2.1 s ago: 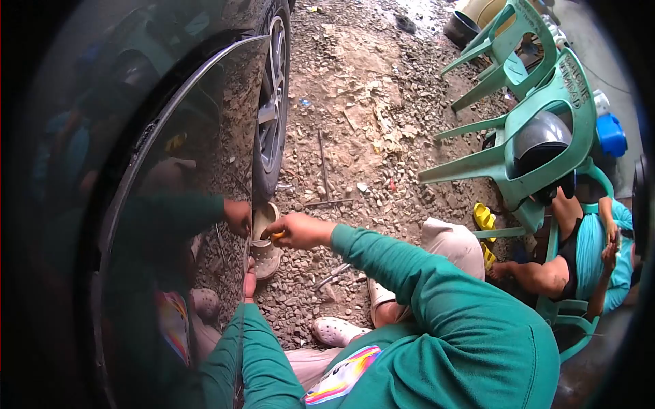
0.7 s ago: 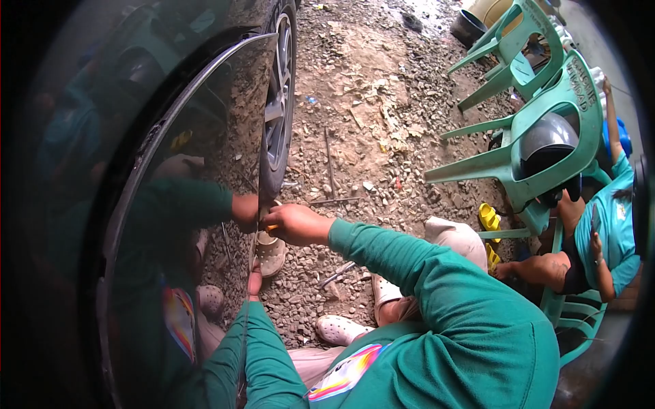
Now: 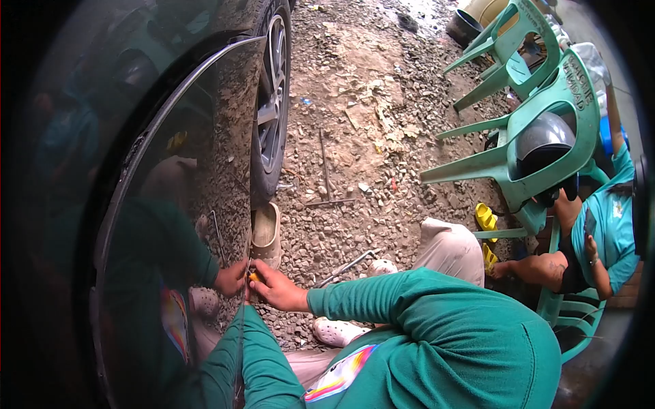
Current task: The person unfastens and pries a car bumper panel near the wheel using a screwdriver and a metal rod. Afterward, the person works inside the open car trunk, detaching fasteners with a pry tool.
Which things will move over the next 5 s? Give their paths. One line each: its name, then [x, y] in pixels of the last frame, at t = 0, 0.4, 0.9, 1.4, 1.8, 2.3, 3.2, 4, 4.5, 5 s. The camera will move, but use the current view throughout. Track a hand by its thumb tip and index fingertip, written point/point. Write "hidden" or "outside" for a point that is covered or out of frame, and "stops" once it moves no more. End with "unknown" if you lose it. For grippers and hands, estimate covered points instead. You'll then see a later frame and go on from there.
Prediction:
yellow-handled screwdriver: [253, 276] [252, 276] [249, 275] [249, 273] [248, 274] [248, 273] [251, 270] [256, 262] [257, 262] [253, 265]
left hand: [250, 281]/[260, 269] [250, 287]/[260, 270] [250, 282]/[258, 269] [250, 281]/[258, 270] [249, 285]/[259, 270] [253, 281]/[259, 274] [248, 277]/[254, 273] [231, 271]/[239, 264] [228, 268]/[236, 260] [224, 267]/[232, 260]
right hand: [253, 283]/[248, 265] [246, 283]/[248, 266] [246, 279]/[242, 268] [247, 277]/[242, 268] [243, 278]/[241, 270] [243, 277]/[239, 273] [249, 272]/[243, 269] [254, 267]/[247, 260] [255, 267]/[248, 259] [250, 271]/[244, 261]

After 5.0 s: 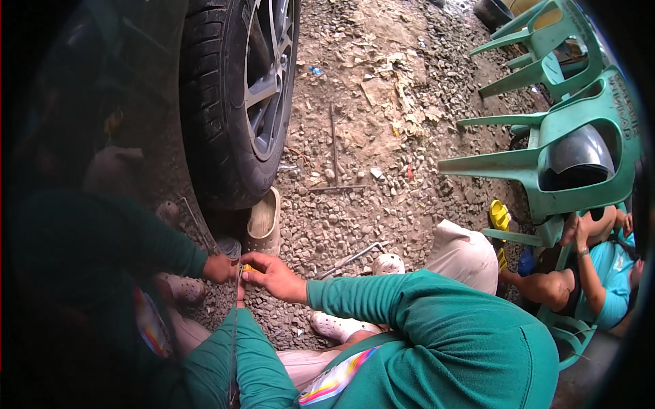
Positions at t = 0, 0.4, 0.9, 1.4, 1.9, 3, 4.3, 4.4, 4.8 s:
yellow-handled screwdriver: [248, 268] [242, 280] [252, 269] [253, 265] [250, 272] [241, 280] stops
left hand: [217, 265]/[225, 257] [214, 268]/[222, 260] [212, 258]/[219, 250] [230, 254]/[237, 254] [241, 259]/[239, 270] [237, 284]/[245, 285] [240, 286]/[244, 293] [240, 286]/[244, 292] [242, 282]/[245, 286]
right hand: [244, 275]/[237, 263] [237, 284]/[229, 272] [249, 273]/[240, 252] [254, 272]/[244, 256] [247, 278]/[247, 279] [239, 283]/[240, 293] [234, 288]/[231, 278] [236, 290]/[234, 277] [230, 287]/[228, 279]

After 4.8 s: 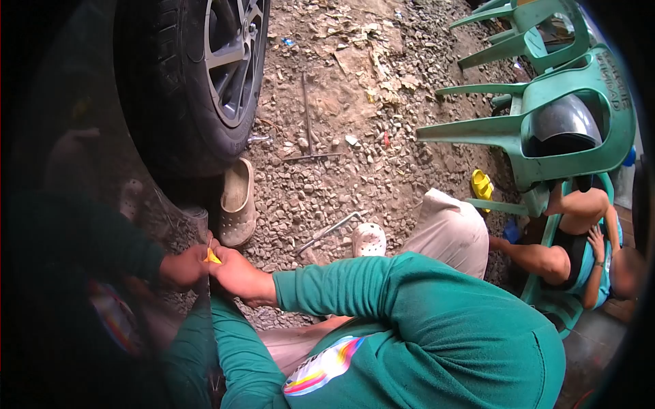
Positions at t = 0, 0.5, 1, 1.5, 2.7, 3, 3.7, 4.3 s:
yellow-handled screwdriver: [213, 257] [226, 241] [234, 198] [230, 196] [225, 204] [229, 207] [260, 180] [317, 116]
beige clog: [237, 202] [237, 202] [237, 202] [237, 202] [237, 202] [237, 202] [241, 202] [309, 125]
left hand: [216, 258]/[219, 262] [201, 234]/[204, 239] [196, 224]/[197, 227] [199, 225]/[199, 237] [201, 230]/[200, 220] [200, 237]/[201, 224] [217, 227]/[216, 219] [226, 244]/[222, 233]
right hand: [202, 262]/[200, 254] [222, 249]/[225, 237] [239, 206]/[239, 194] [236, 201]/[233, 192] [237, 207]/[225, 203] [234, 211]/[223, 208] [269, 186]/[253, 176] [322, 129]/[322, 122]

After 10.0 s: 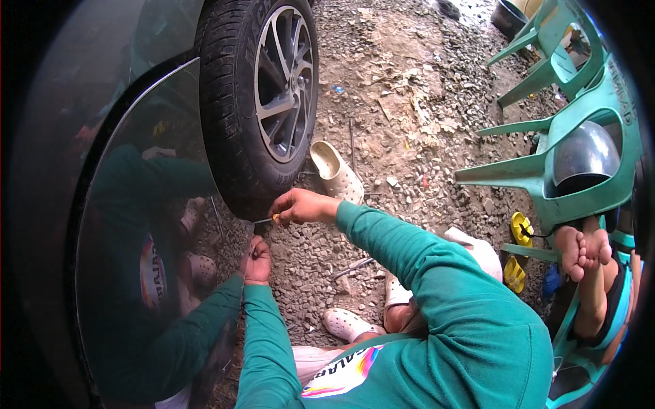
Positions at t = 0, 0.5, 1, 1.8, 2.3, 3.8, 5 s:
yellow-handled screwdriver: [275, 218] [275, 218] [274, 218] [275, 226] [273, 219] [335, 229] [335, 229]
L-shaped metal socket wrench: [352, 268] [352, 268] [352, 268] [352, 268] [352, 268] [364, 259] [260, 246]
right hand: [278, 222]/[273, 218] [277, 222]/[271, 220] [276, 221]/[270, 219] [274, 231]/[269, 227] [277, 225]/[267, 218] [345, 270]/[350, 269] [263, 248]/[254, 247]

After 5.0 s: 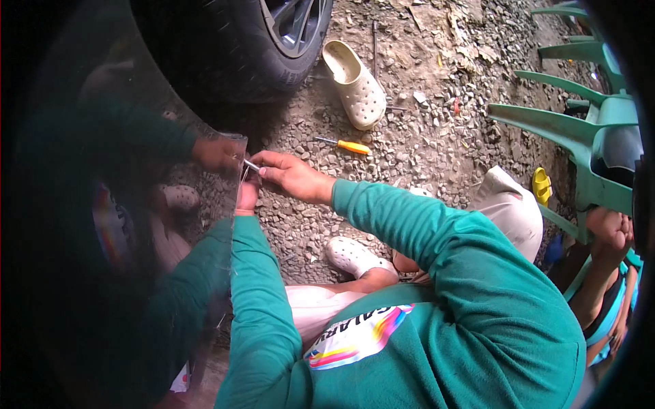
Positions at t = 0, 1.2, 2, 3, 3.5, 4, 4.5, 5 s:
L-shaped metal socket wrench: [256, 169] [341, 119] [342, 129] [341, 122] [340, 149] [313, 149] [284, 149] [256, 150]
left hand: [229, 158]/[234, 159] [233, 155]/[236, 152] [236, 164]/[249, 152] [235, 161]/[239, 157] [235, 162]/[247, 147] [233, 160]/[238, 150] [233, 167]/[239, 152] [240, 155]/[246, 149]
right hand: [260, 169]/[248, 168] [264, 135]/[258, 139] [268, 152]/[269, 147] [259, 144]/[258, 143] [262, 159]/[262, 152] [252, 147]/[251, 146] [251, 155]/[254, 155] [255, 158]/[260, 149]

